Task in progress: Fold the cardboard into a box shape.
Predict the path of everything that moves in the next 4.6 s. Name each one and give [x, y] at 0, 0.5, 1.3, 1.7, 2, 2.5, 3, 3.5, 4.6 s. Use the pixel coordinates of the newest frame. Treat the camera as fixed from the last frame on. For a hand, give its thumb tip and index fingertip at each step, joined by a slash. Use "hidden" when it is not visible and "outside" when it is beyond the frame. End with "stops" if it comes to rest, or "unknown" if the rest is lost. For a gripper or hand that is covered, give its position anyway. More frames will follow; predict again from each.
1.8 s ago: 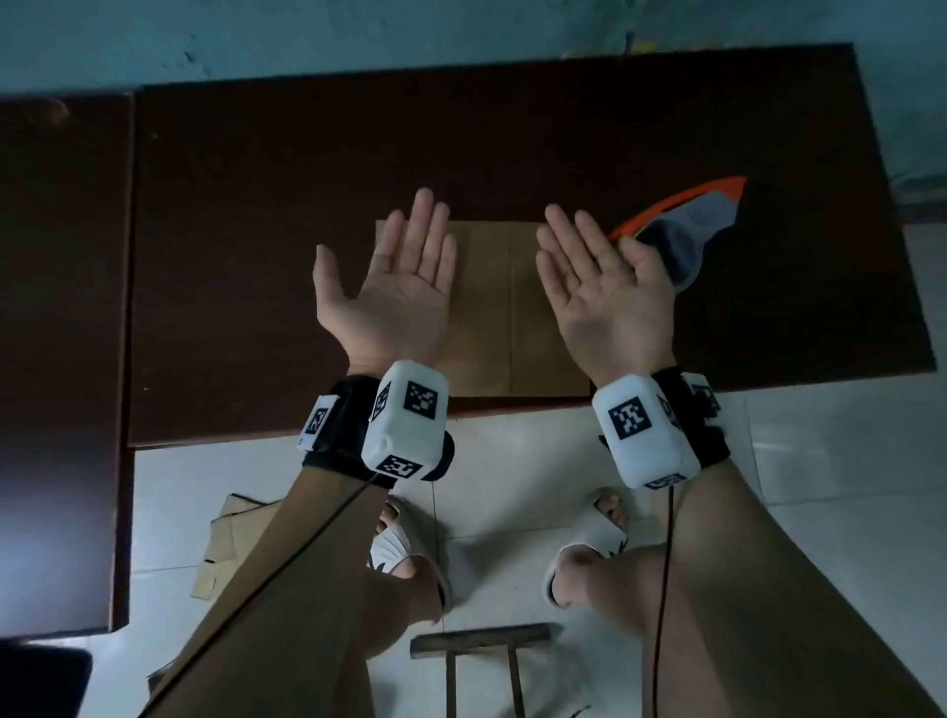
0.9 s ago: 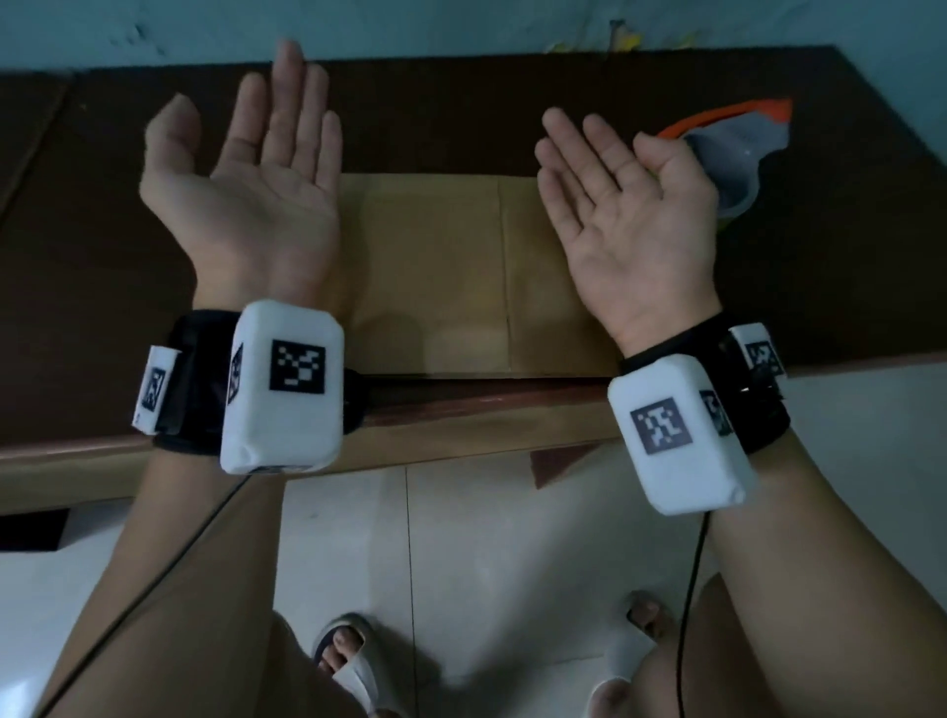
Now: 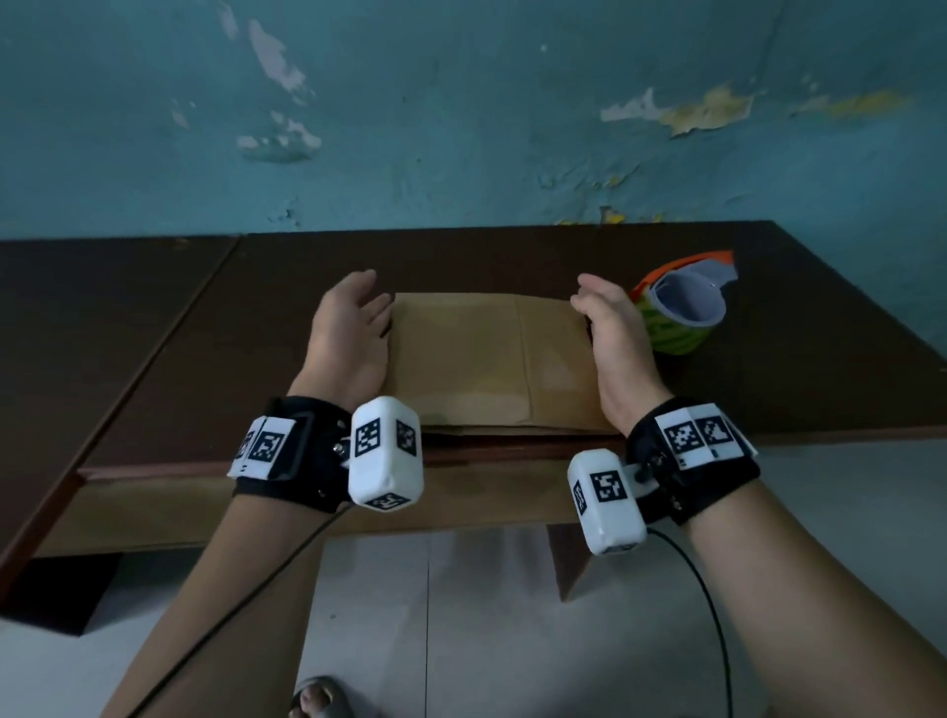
brown cardboard box: [496, 361] [484, 347] [498, 315] [515, 323] [531, 314] [520, 317] [514, 314] stops
left hand: [372, 281]/[368, 285] [379, 274]/[387, 264] [389, 225]/[427, 197] [449, 239]/[416, 175] [462, 241]/[443, 181] [406, 229]/[421, 193] [410, 245]/[443, 206] [410, 257]/[448, 212] [452, 249]/[477, 196]
right hand: [575, 298]/[577, 274] [581, 279]/[586, 257] [645, 223]/[626, 205] [640, 239]/[576, 233] [670, 199]/[601, 198] [671, 222]/[592, 207] [654, 229]/[576, 212] [643, 225]/[568, 202] [635, 216]/[565, 205]

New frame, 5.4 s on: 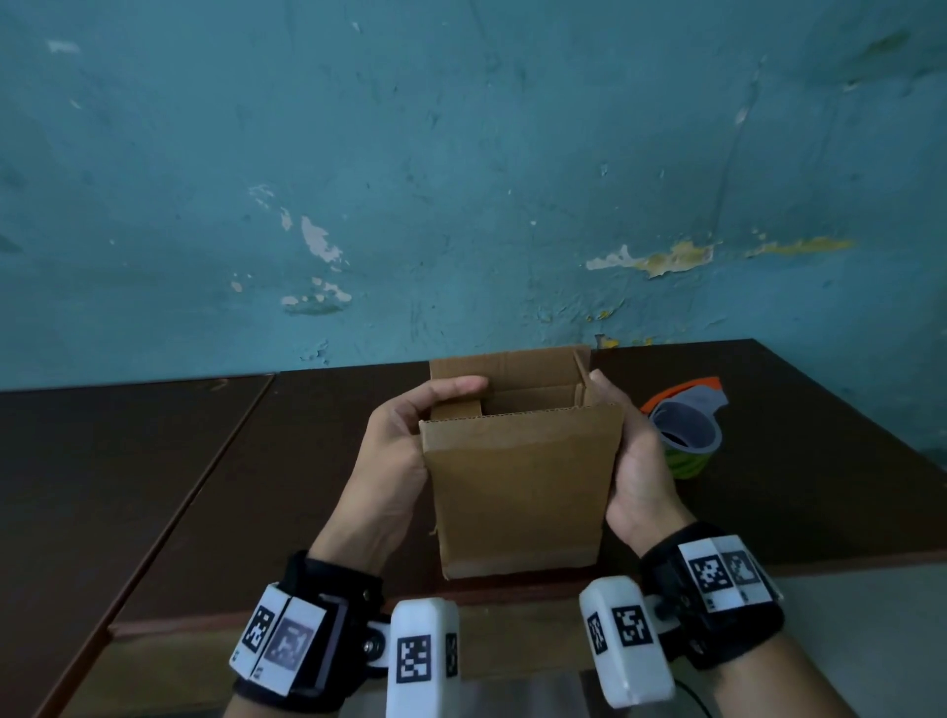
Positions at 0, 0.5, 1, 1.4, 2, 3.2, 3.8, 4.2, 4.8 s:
left hand: [482, 433]/[480, 386] [473, 431]/[483, 390] [437, 401]/[441, 388] [475, 414]/[420, 358] [468, 417]/[445, 360] [457, 411]/[459, 390] [455, 413]/[475, 398] [463, 409]/[479, 398] [461, 408]/[479, 394]
right hand: [599, 380]/[552, 380] [568, 400]/[548, 376] [566, 399]/[551, 379] [605, 376]/[554, 381] [593, 386]/[561, 369] [585, 394]/[563, 402] [584, 403]/[569, 391] [583, 401]/[572, 392] [629, 384]/[625, 378]

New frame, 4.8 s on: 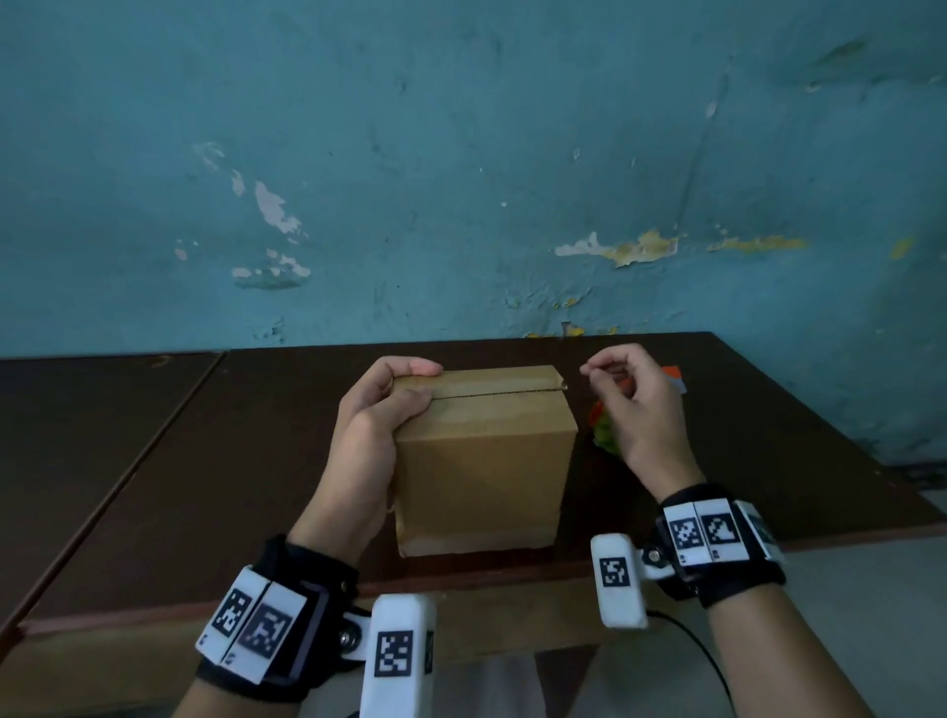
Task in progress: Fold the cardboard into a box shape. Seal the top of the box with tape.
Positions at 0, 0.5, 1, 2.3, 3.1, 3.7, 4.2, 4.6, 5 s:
orange tape dispenser with tape roll: [636, 403] [636, 403] [620, 406] [318, 377] [309, 392] outside [157, 418] [175, 420] [168, 426]
left hand: [424, 389]/[443, 375] [425, 389]/[440, 373] [423, 389]/[439, 373] [425, 391]/[440, 370] [372, 385]/[393, 370] [357, 396]/[374, 389] [343, 438]/[359, 429] [344, 449]/[353, 449] [344, 447]/[358, 447]
right hand: [594, 370]/[590, 364] [586, 390]/[598, 368] [599, 425]/[612, 372] [552, 277]/[513, 275] [535, 282]/[496, 282] [473, 282]/[452, 323] [468, 376]/[445, 333] [483, 378]/[462, 327] [490, 375]/[468, 318]

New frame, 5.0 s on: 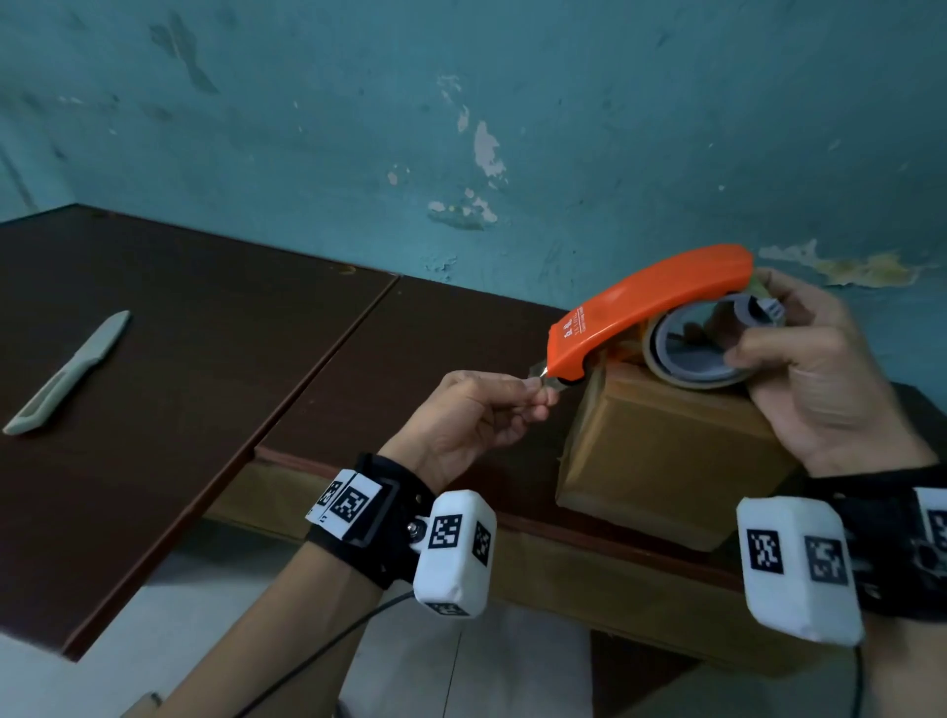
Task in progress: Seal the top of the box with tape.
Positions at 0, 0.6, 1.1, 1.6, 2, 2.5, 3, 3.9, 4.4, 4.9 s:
brown cardboard box: [673, 452] [673, 452] [673, 452] [673, 452] [673, 452] [673, 452] [673, 452] [688, 449] stops
orange tape dispenser with tape roll: [675, 314] [672, 311] [683, 301] [685, 298] [679, 302] [680, 301] [681, 301] stops
left hand: [535, 390]/[548, 393] [564, 395]/[564, 404] [551, 379]/[554, 389] [558, 398]/[553, 425] [585, 410]/[573, 436] [584, 409]/[572, 438] [577, 427]/[560, 439] [651, 411]/[636, 369] [673, 386]/[664, 370] [665, 383]/[661, 370]
right hand: [725, 361]/[720, 297] [690, 342]/[706, 286] [718, 305]/[719, 268] [719, 297]/[722, 262] [707, 306]/[714, 265] [710, 303]/[708, 259] [710, 305]/[719, 267] [710, 303]/[713, 271] [709, 301]/[714, 264] [699, 304]/[735, 263]

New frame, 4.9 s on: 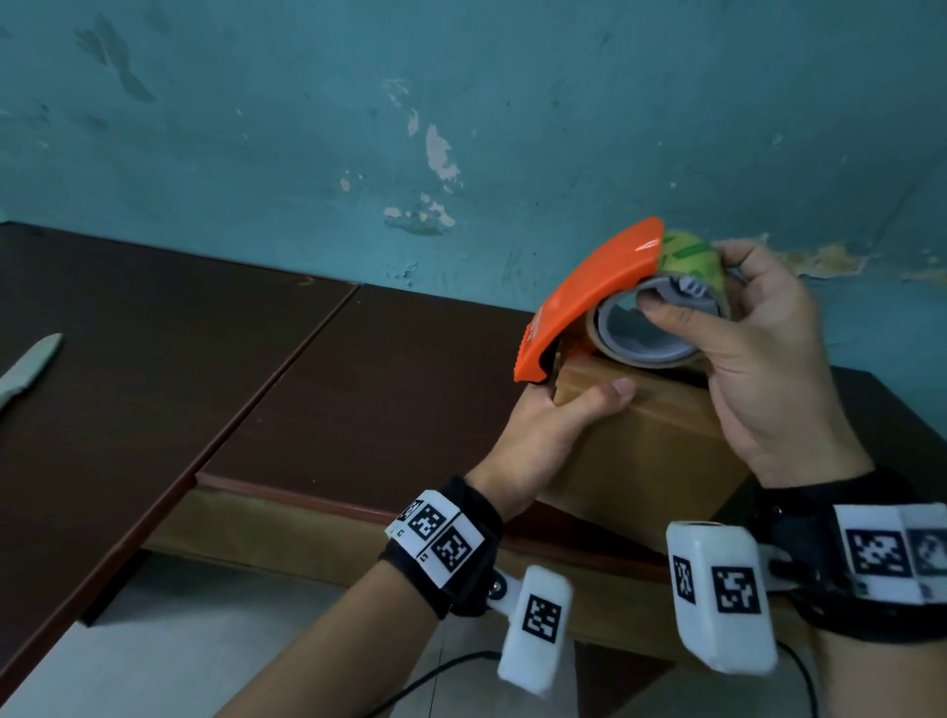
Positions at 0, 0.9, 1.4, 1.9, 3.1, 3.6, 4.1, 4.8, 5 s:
orange tape dispenser with tape roll: [632, 296] [643, 311] [645, 313] [628, 289] [655, 297] [675, 298] [675, 307] stops
left hand: [617, 384]/[616, 370] [630, 384]/[616, 358] [622, 388]/[616, 371] [631, 393]/[617, 369] [631, 386]/[591, 325] [632, 388]/[616, 371] [615, 378]/[635, 379] [617, 386]/[608, 342] [617, 384]/[616, 346]
right hand: [640, 302]/[677, 258] [681, 312]/[673, 293] [672, 314]/[690, 283] [634, 289]/[672, 258] [669, 283]/[718, 240] [702, 298]/[734, 259] [701, 312]/[687, 287] [701, 296]/[693, 278] [713, 301]/[684, 292]

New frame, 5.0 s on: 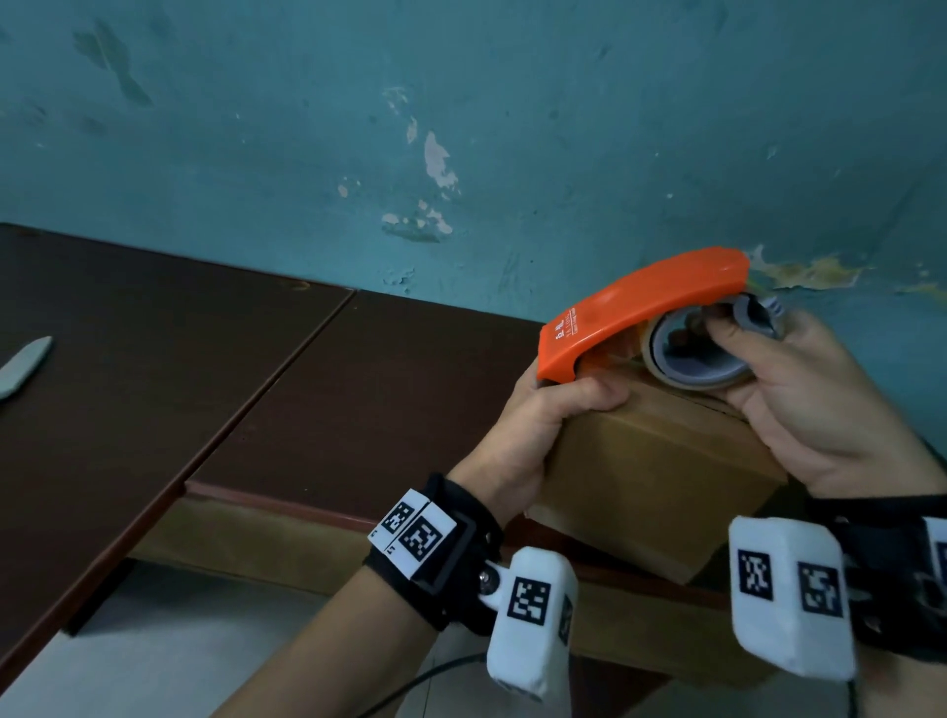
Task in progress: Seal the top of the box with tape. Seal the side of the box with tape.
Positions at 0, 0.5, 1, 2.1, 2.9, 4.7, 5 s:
brown cardboard box: [656, 468] [649, 471] [653, 466] [663, 472] [660, 466] hidden [694, 455]
orange tape dispenser with tape roll: [670, 320] [674, 317] [715, 314] [732, 340] [727, 336] hidden [825, 226]
left hand: [614, 394]/[612, 355] [611, 391]/[618, 361] [618, 393]/[604, 352] [639, 406]/[604, 359] [642, 405]/[618, 359] unknown
right hand: [710, 312]/[680, 302] [704, 313]/[712, 279] [750, 315]/[767, 295] [766, 349]/[780, 305] [760, 346]/[779, 309] unknown

